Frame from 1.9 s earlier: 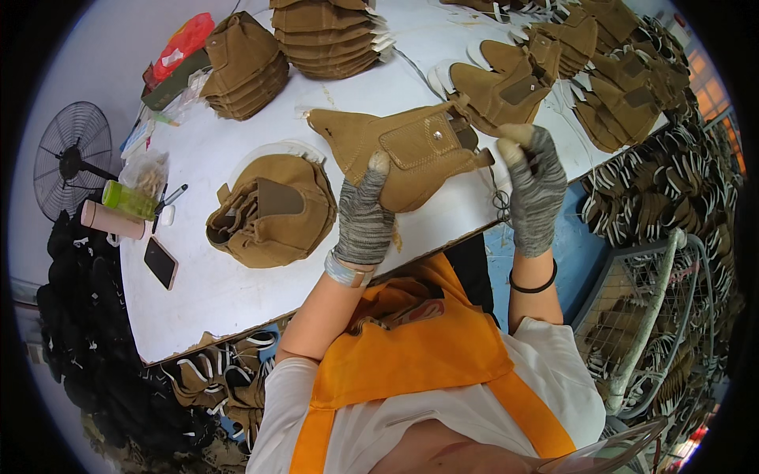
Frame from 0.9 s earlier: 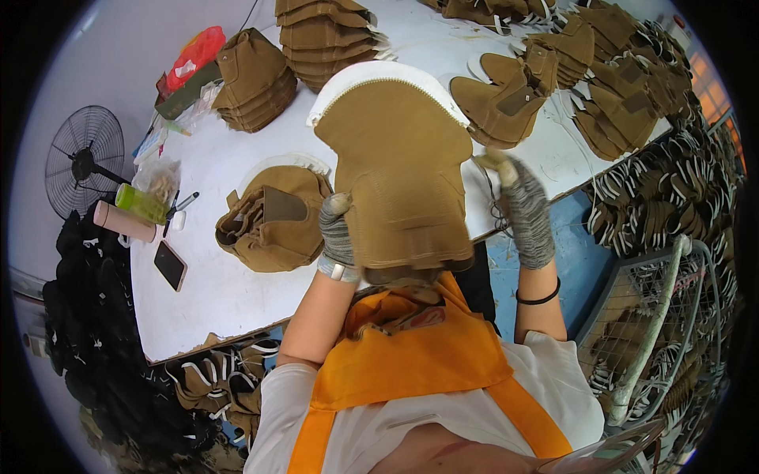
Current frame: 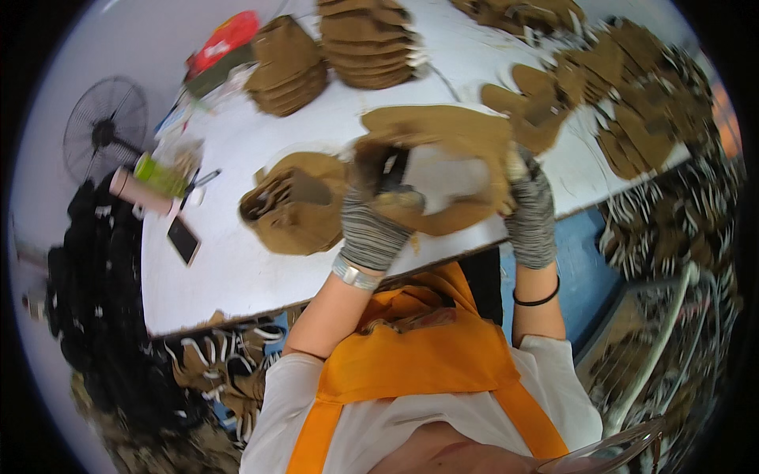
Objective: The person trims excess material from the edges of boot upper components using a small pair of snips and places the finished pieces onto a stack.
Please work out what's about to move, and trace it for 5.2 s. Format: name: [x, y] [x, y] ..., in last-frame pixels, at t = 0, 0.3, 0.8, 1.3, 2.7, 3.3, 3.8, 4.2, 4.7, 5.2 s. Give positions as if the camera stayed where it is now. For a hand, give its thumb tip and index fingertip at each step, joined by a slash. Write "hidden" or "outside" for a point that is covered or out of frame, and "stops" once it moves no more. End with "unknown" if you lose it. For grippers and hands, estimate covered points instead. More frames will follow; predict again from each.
brown boot upper: [433, 164] [335, 160] [291, 204] [305, 202] [308, 185] stops
stack of nested brown boot uppers: [296, 204] [299, 209] [302, 218] [305, 225] [300, 199] [291, 194] [290, 194] [292, 194] [295, 195] [302, 193]
small thread snips: hidden hidden hidden hidden [392, 188] [339, 197] [339, 196] [338, 195] [363, 176] [423, 146]
left hand: [379, 181]/[391, 153] [238, 212]/[255, 170] [250, 232]/[251, 216] [253, 223]/[255, 213] [321, 220]/[281, 198] [310, 208]/[245, 186] [312, 207]/[244, 188] [313, 209]/[251, 190] [313, 211]/[249, 197] [310, 209]/[236, 192]
right hand: [503, 161]/[496, 152] [375, 148]/[381, 136] [311, 154]/[313, 155] [330, 172]/[340, 173] [375, 176]/[370, 183] [349, 205]/[346, 189] [356, 199]/[348, 190] [353, 196]/[348, 190] [342, 192]/[339, 176] [400, 168]/[399, 160]

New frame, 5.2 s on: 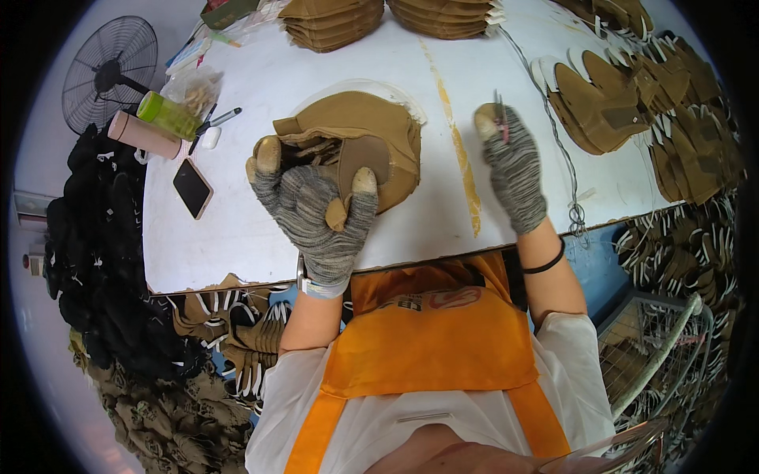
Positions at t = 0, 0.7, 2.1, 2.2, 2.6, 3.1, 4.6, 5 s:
brown boot upper: [358, 142] [356, 155] [312, 134] [315, 133] [317, 125] [357, 158] stops
stack of nested brown boot uppers: [358, 156] [355, 165] [332, 152] [334, 152] [336, 144] [354, 160] stops
brown boot upper: hidden hidden outside outside outside [545, 146] [566, 151] [554, 152]
left hand: [365, 176]/[268, 150] [357, 174]/[262, 143] [363, 177]/[352, 168] [364, 178]/[352, 170] [377, 197]/[334, 171] [457, 137]/[488, 123] [514, 187]/[520, 170] [502, 168]/[504, 157]
right hand: [471, 137]/[469, 128] [458, 353]/[451, 328] outside outside unknown

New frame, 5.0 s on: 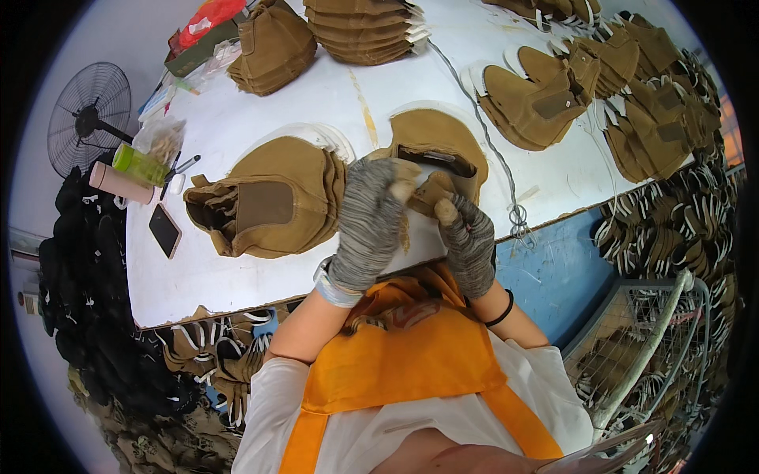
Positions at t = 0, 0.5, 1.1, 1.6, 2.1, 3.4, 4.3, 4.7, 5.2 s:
brown boot upper: [436, 160] [431, 155] [421, 158] [429, 160] [425, 156] [431, 161] [419, 155] [429, 158] [449, 140]
small thread snips: hidden hidden [460, 187] [473, 202] [433, 190] [581, 174] hidden hidden [510, 189]
left hand: [407, 186]/[410, 174] [419, 198]/[417, 171] [423, 202]/[430, 209] [427, 205]/[421, 204] [426, 208]/[419, 202] [425, 206]/[417, 204] [435, 245]/[431, 222] [391, 184]/[408, 153] [368, 133]/[409, 116]
right hand: [442, 206]/[435, 194] [448, 193]/[443, 193] [450, 180]/[442, 158] [449, 209]/[450, 187] [437, 202]/[441, 180] [554, 156]/[542, 156] [460, 172]/[467, 151] [499, 216]/[503, 196] [521, 162]/[499, 159]

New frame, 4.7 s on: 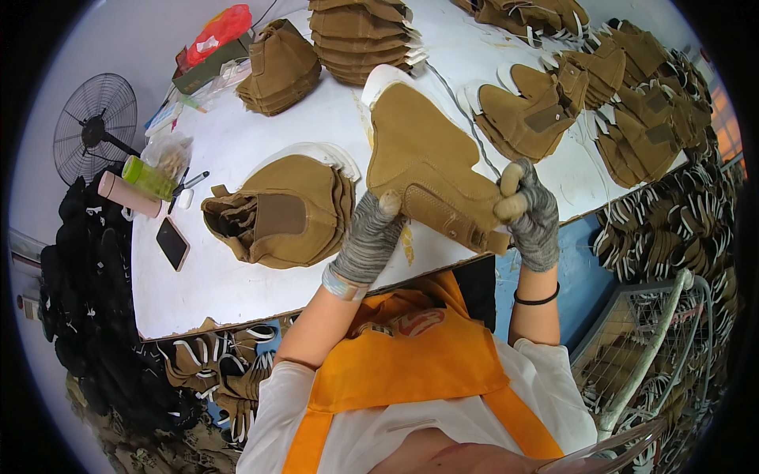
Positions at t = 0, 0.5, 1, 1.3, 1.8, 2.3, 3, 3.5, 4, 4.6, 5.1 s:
stack of nested brown boot uppers: [285, 210] [285, 210] [285, 210] [285, 210] [285, 210] [285, 210] [285, 210] [289, 217] [293, 202] [278, 193] [279, 196]
brown boot upper: [429, 172] [447, 153] [315, 114] [221, 155] [236, 200] [248, 205] [257, 167] [263, 178] [281, 180] [266, 180] [267, 182]
small thread snips: hidden [505, 198] [386, 146] [296, 118] [315, 144] [316, 143] [304, 99] [309, 130] [319, 100] [330, 72] hidden
left hand: [397, 196]/[410, 168] [374, 150]/[411, 134] [181, 184]/[211, 139] [159, 220]/[167, 192] [175, 275]/[184, 231] [188, 252]/[195, 220] [210, 215]/[223, 199] [253, 206]/[187, 136] [285, 197]/[219, 145] [280, 209]/[216, 161] [284, 210]/[229, 168]
right hand: [496, 222]/[498, 204] [514, 172]/[494, 171] [392, 133]/[373, 124] [297, 134]/[289, 144] [291, 157]/[293, 162] [287, 167]/[292, 153] [283, 114]/[291, 131] [285, 134]/[288, 129] [314, 155]/[311, 148] [308, 78]/[321, 80] [264, 21]/[276, 14]

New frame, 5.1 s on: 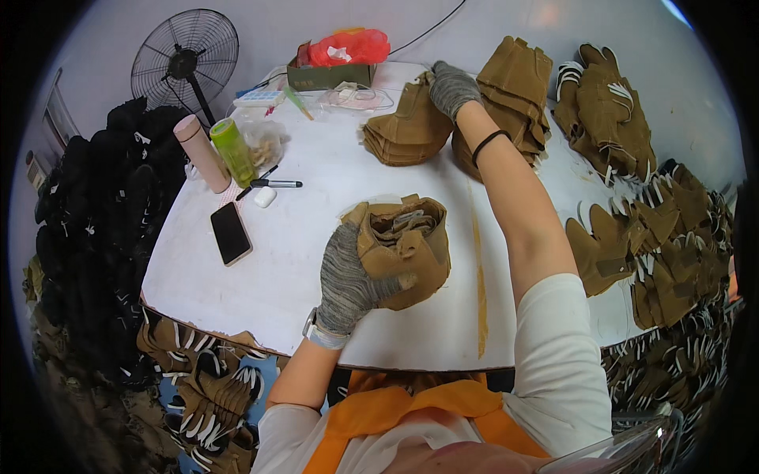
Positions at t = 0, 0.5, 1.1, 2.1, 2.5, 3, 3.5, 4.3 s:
brown boot upper: [413, 116] [425, 89] [415, 109] [471, 17] [590, 168] [554, 269] [531, 263] [509, 249]
small thread snips: hidden hidden hidden hidden [676, 131] hidden hidden [604, 324]
left hand: [417, 281]/[368, 208] [415, 277]/[360, 207] [359, 180]/[367, 181] [374, 126]/[373, 125] [520, 327]/[533, 285] [535, 272]/[540, 257] [523, 298]/[525, 264] [511, 302]/[511, 271]
right hand: [431, 73]/[440, 72] [447, 38]/[456, 42] [443, 68]/[452, 73] outside [660, 121]/[647, 110] [602, 310]/[595, 301] [587, 320]/[602, 293] [587, 315]/[600, 298]

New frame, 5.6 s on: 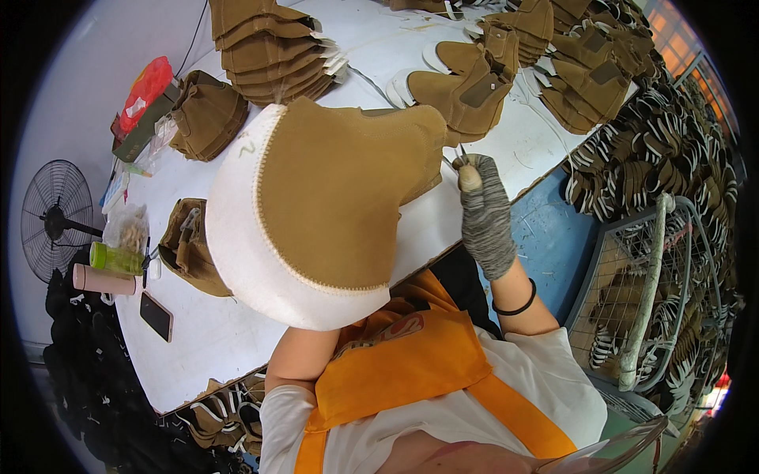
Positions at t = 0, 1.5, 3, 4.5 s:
small thread snips: [460, 158] [444, 142] [450, 139] [466, 162]
right hand: [461, 166]/[457, 169] [441, 152]/[441, 154] [446, 147]/[440, 147] [437, 167]/[435, 151]

